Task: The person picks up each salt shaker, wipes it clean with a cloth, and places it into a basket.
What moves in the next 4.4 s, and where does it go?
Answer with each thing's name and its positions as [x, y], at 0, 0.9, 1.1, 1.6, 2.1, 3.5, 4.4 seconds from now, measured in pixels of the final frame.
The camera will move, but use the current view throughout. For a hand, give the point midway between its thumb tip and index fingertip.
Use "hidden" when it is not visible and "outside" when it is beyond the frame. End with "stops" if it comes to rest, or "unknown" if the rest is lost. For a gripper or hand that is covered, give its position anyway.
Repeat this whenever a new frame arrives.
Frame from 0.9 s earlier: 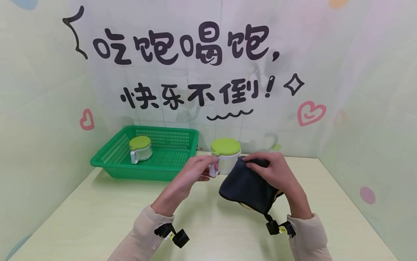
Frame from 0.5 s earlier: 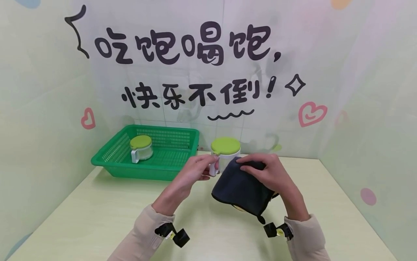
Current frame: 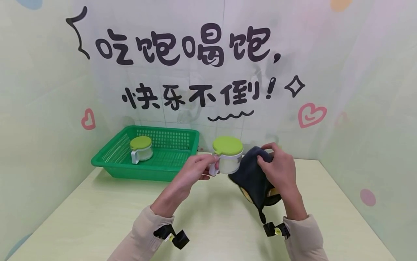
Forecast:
white salt shaker with green lid: [227, 154] [233, 159] [238, 163] [227, 153] [226, 164] [220, 166] [167, 146]
dark gray and yellow cloth: [255, 179] [251, 184] [258, 184] [247, 173] [248, 175] [249, 178] [250, 167]
left hand: [212, 164] [215, 169] [216, 171] [210, 163] [199, 167] [192, 161] [158, 143]
right hand: [253, 153] [248, 153] [250, 151] [243, 151] [238, 150] [243, 153] [252, 147]

